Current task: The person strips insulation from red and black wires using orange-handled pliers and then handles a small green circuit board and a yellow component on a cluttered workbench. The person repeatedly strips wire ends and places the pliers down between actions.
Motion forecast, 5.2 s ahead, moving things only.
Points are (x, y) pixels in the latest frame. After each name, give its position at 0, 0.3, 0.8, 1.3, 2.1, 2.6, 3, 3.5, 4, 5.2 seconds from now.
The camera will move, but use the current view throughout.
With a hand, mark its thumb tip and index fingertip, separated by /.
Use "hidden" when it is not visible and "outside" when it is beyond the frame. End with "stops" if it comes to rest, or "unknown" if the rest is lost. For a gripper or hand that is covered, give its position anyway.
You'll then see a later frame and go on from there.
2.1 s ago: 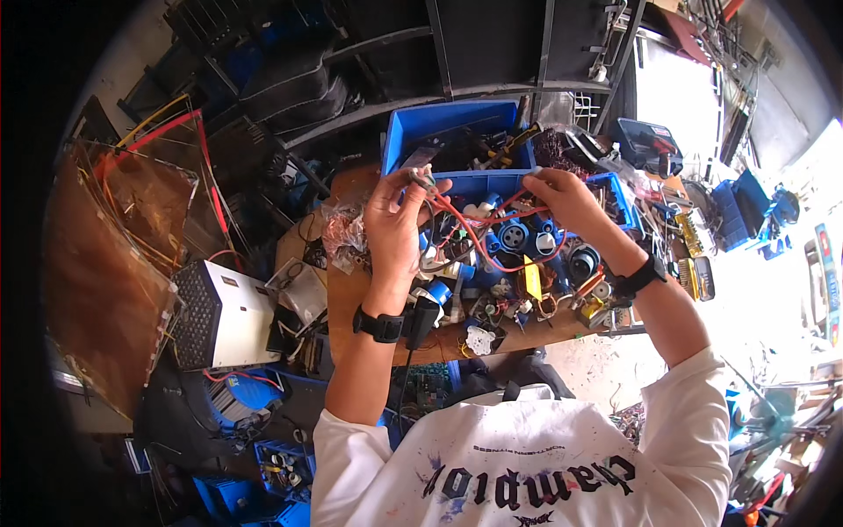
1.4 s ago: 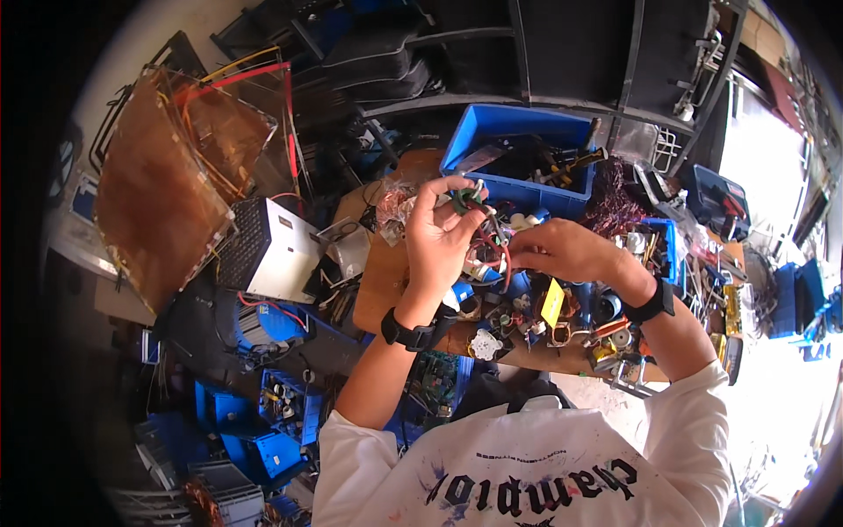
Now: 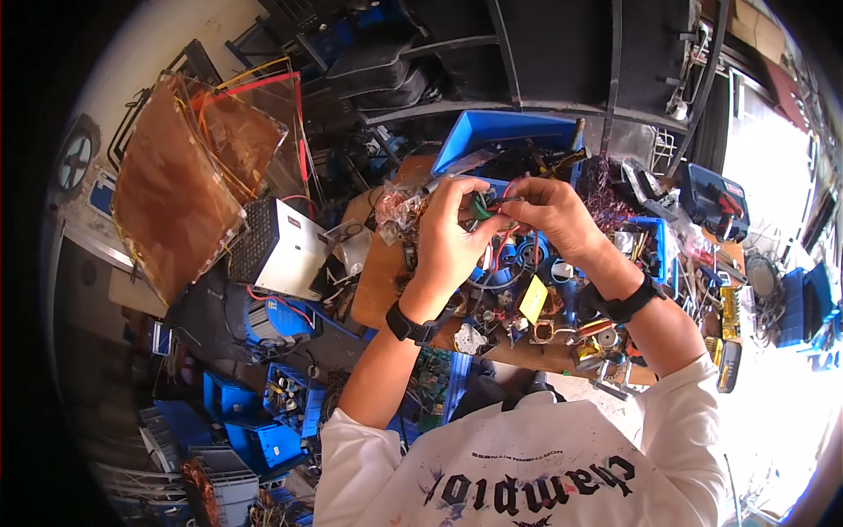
red wire with green ring core: (499, 217) (500, 206) (497, 215) (496, 209) (504, 187) (479, 198) (496, 173) (492, 214) (500, 170) (468, 230)
left hand: (503, 217)/(485, 188) (504, 224)/(485, 192) (511, 225)/(488, 184) (509, 218)/(485, 179) (484, 215)/(467, 191) (488, 211)/(478, 193) (474, 213)/(460, 198) (493, 207)/(481, 191) (448, 208)/(435, 195) (422, 214)/(410, 205)
right hand: (506, 204)/(505, 203) (516, 194)/(514, 202) (508, 222)/(501, 207) (517, 204)/(511, 188) (549, 143)/(542, 151) (496, 203)/(488, 182) (566, 102)/(561, 111) (507, 197)/(499, 185) (594, 105)/(587, 113) (563, 105)/(562, 105)

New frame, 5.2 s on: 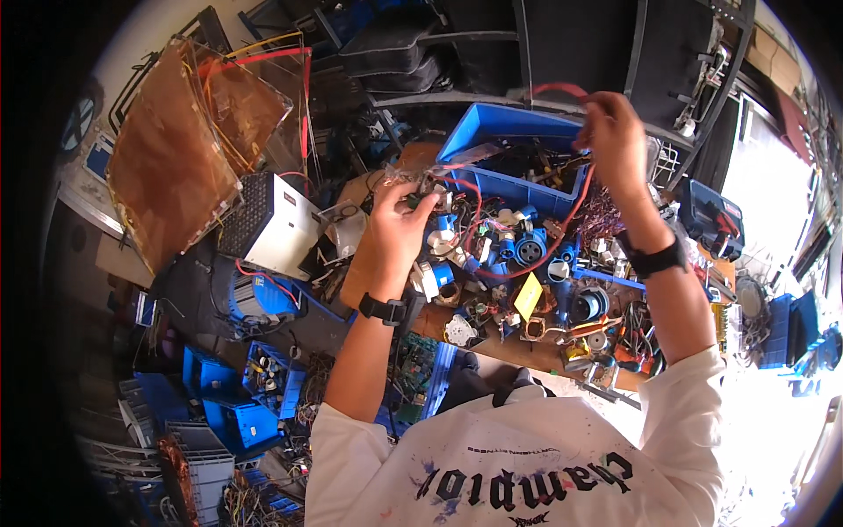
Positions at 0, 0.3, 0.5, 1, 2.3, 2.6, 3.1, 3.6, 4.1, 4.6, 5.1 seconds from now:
red wire with green ring core: (479, 217) (471, 212) (473, 215) (471, 215) (461, 225) (463, 223) (461, 225) (440, 240) (449, 245) (444, 247) (451, 239)
left hand: (433, 197)/(421, 187) (433, 202)/(421, 180) (446, 202)/(436, 178) (462, 215)/(457, 193) (452, 225)/(457, 231) (456, 224)/(458, 236) (455, 225)/(462, 230) (419, 218)/(423, 226) stops
right hand: (587, 106)/(586, 107) (591, 150)/(587, 146) (560, 180)/(555, 173) (478, 231)/(484, 219) (462, 236)/(464, 231) (469, 235)/(470, 230) (467, 238)/(471, 234) (543, 324)/(547, 320) (571, 331)/(580, 331) stops

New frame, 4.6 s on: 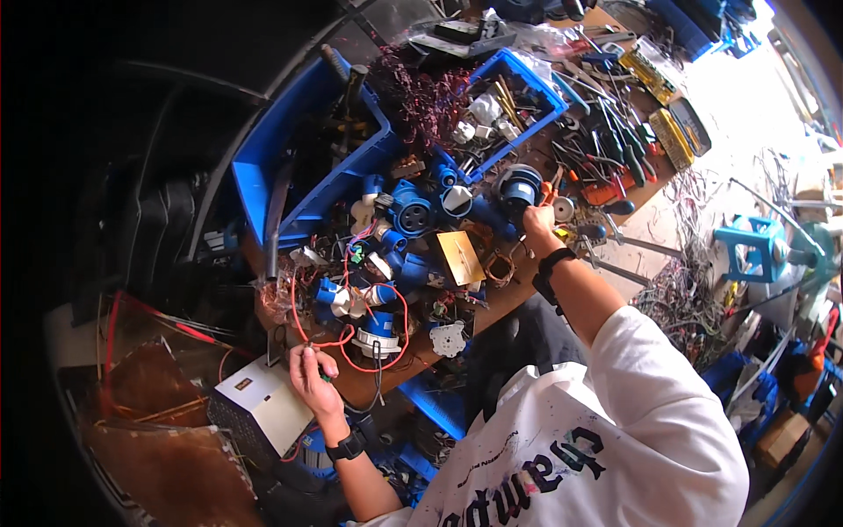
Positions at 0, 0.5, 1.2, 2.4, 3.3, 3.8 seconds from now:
red wire with green ring core: (344, 339) (338, 332) (315, 333) (284, 307) (290, 325) (289, 338)
orange-handled pliers: (549, 191) (556, 192) (424, 267) (295, 349) (278, 330) (273, 339)
left hand: (305, 349)/(316, 352) (299, 352)/(312, 352) (311, 342)/(316, 333) (351, 344)/(337, 329) (332, 339)/(324, 333) (321, 351)/(327, 331)
right hand: (529, 207)/(539, 202) (527, 211)/(537, 211) (426, 267)/(435, 279) (297, 365)/(313, 370) (291, 329)/(304, 338) (288, 339)/(309, 346)

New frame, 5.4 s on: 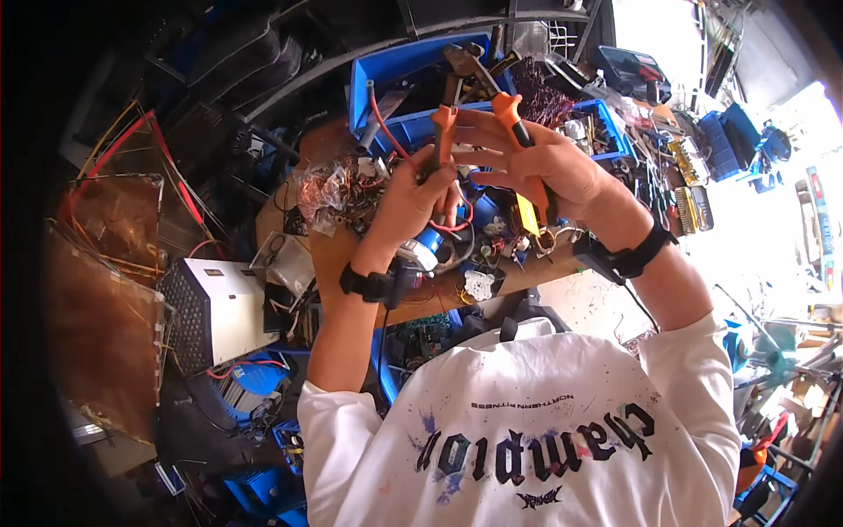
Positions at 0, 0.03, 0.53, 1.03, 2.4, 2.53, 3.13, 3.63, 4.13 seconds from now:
red wire with green ring core: (411, 158) (411, 159) (389, 158) (397, 161) (414, 121) (418, 116) (442, 116) (454, 118) (467, 119)
orange-handled pliers: (477, 116) (477, 116) (519, 140) (497, 191) (507, 183) (505, 182) (509, 186) (520, 196) (525, 208)
left hand: (456, 162)/(458, 174) (455, 161)/(459, 173) (399, 149)/(408, 161) (402, 162)/(417, 150) (397, 108)/(415, 98) (403, 104)/(421, 93) (427, 114)/(443, 96) (445, 131)/(457, 107) (463, 142)/(472, 115)
right hand: (511, 172)/(461, 118) (512, 171)/(464, 117) (538, 185)/(503, 128) (510, 226)/(483, 182) (528, 229)/(497, 182) (527, 229)/(492, 183) (535, 242)/(494, 195) (537, 251)/(508, 215) (527, 254)/(504, 199)

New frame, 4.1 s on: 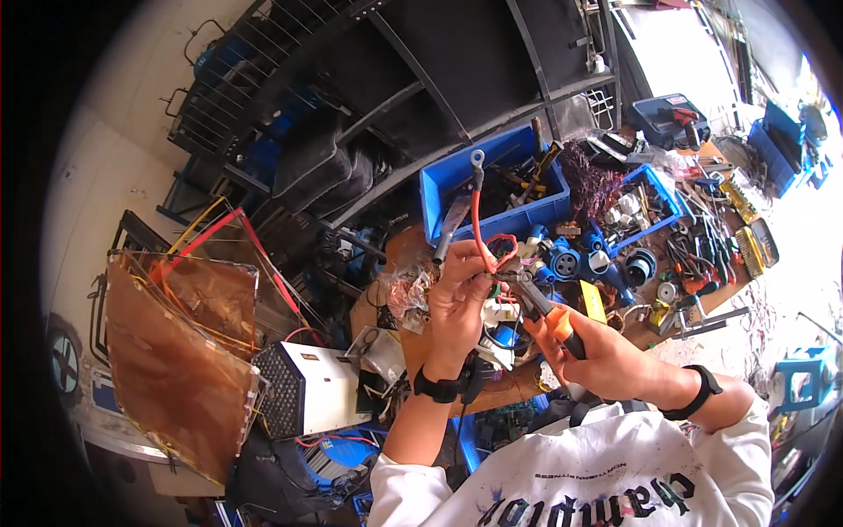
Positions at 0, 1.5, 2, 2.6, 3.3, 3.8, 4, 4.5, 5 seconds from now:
red wire with green ring core: (490, 261) (479, 297) (475, 282) (480, 253) (463, 277) (453, 287) (453, 303) (457, 312) (467, 296)
orange-handled pliers: (551, 323) (551, 313) (550, 296) (547, 272) (548, 279) (549, 291) (553, 294) (558, 295) (563, 289)
left hand: (491, 280)/(492, 259) (502, 295)/(482, 275) (501, 286)/(482, 268) (513, 269)/(494, 251) (477, 264)/(489, 271) (473, 273)/(484, 274) (478, 286)/(485, 281) (487, 298)/(486, 287) (494, 285)/(491, 276)
right hand: (554, 360)/(532, 318) (563, 331)/(548, 283) (565, 310)/(545, 262) (547, 281)/(549, 261) (568, 292)/(555, 259) (557, 308)/(541, 262) (563, 304)/(540, 253) (566, 302)/(547, 255) (567, 289)/(560, 265)

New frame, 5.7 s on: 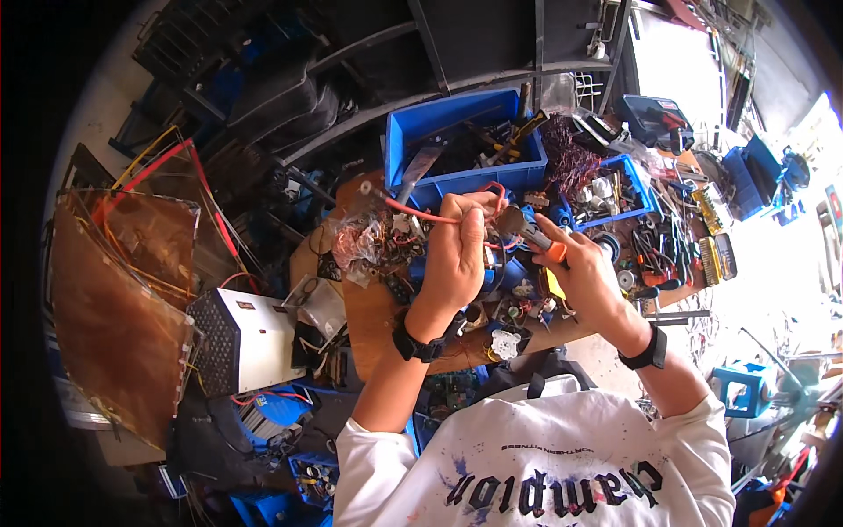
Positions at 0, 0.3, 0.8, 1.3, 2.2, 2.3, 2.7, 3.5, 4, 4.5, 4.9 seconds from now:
red wire with green ring core: (461, 220) (455, 219) (477, 224) (485, 231) (456, 252) (459, 239) (458, 245) (470, 224) (519, 221) (559, 213) (578, 217)
orange-handled pliers: (544, 244) (549, 250) (551, 216) (546, 203) (529, 198) (526, 187) (545, 201) (553, 262) (552, 275) (581, 271) (593, 278)
left hand: (479, 211)/(488, 212) (451, 206)/(473, 206) (514, 242)/(497, 200) (537, 277)/(524, 222) (501, 254)/(501, 231) (505, 251)/(505, 229) (519, 260)/(518, 223) (463, 209)/(489, 215) (509, 216)/(516, 213) (555, 218)/(559, 203) (578, 225)/(582, 218)
right hand: (541, 257)/(542, 215) (533, 274)/(532, 255) (546, 223)/(540, 233) (542, 207)/(527, 212) (543, 215)/(534, 216) (540, 219)/(525, 202) (535, 248)/(512, 199) (556, 301)/(549, 283) (557, 303)/(545, 294) (592, 306)/(580, 296) (600, 304)/(584, 268)

